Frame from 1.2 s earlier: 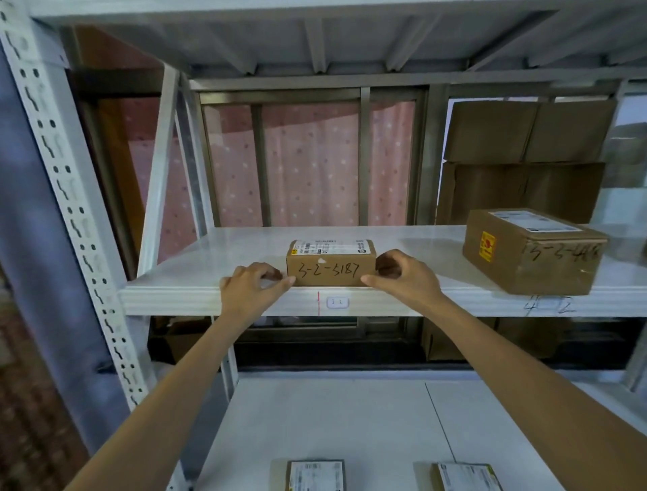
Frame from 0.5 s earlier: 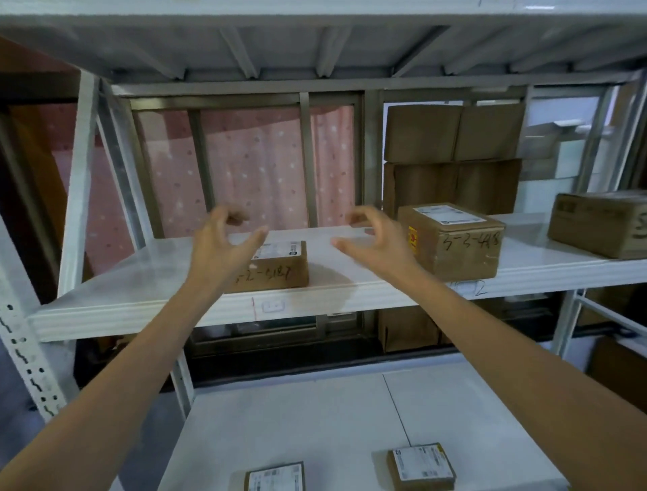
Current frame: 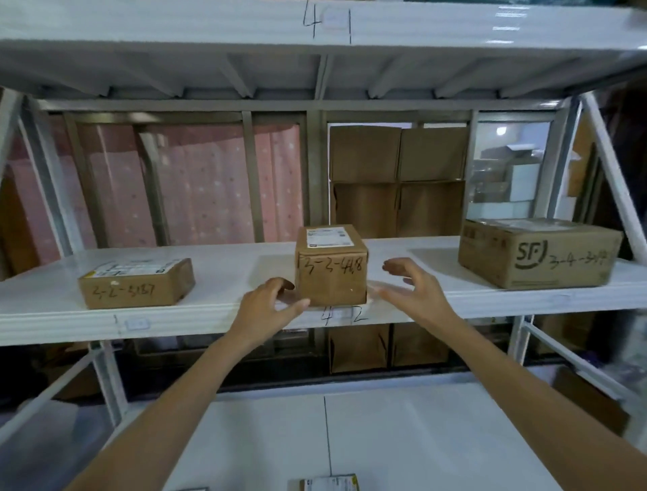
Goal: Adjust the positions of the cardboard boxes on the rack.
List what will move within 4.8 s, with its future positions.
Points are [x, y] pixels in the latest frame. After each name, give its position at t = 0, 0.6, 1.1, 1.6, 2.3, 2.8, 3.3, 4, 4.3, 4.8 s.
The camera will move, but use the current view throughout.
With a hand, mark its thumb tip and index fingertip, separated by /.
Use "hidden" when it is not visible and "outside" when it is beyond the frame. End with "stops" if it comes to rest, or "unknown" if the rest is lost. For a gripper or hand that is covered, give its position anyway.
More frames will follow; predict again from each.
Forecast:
large SF cardboard box marked 3-4-3014: [538, 253] [538, 253] [538, 253] [538, 253] [538, 253] [524, 254] [526, 253] [525, 248] hidden hidden
small cardboard box with white and yellow label: [330, 484] [330, 484] [330, 484] [330, 484] [330, 484] [330, 484] [330, 484] [330, 484] [330, 484] outside
left hand: [310, 300]/[296, 291] [304, 286]/[299, 286] [302, 283]/[298, 287] [306, 263]/[293, 254] [520, 269]/[488, 262] [511, 277]/[488, 273] [509, 287]/[490, 278] [349, 457]/[343, 455] outside outside
right hand: [373, 287]/[382, 266] [357, 285]/[362, 276] [357, 281]/[361, 275] [390, 267]/[395, 256] [625, 255]/[627, 241] [602, 275]/[596, 261] [607, 280]/[605, 266] [468, 443]/[469, 433] [384, 490]/[386, 478] outside/[356, 487]

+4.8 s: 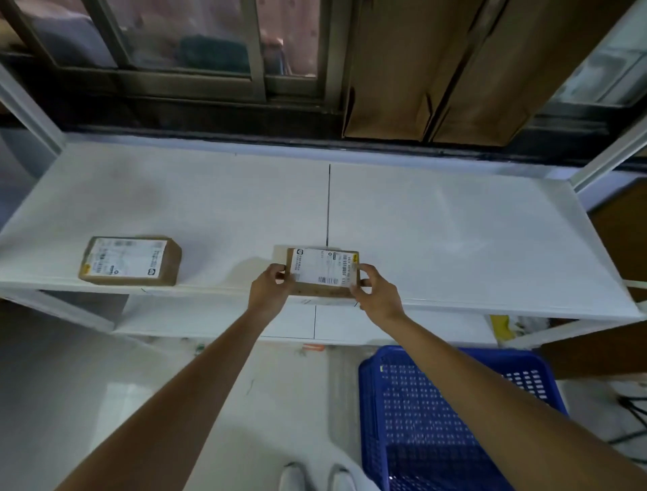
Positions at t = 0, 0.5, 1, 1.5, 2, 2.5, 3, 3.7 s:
left hand: [296, 275]/[289, 273] [289, 273]/[289, 266] [287, 272]/[278, 263] [182, 250]/[180, 249] [81, 260]/[74, 253] [102, 259]/[108, 253] stops
right hand: [351, 284]/[356, 264] [355, 285]/[356, 262] [355, 284]/[360, 259] [295, 258]/[297, 234] [172, 266]/[186, 244] [164, 269]/[172, 242] stops

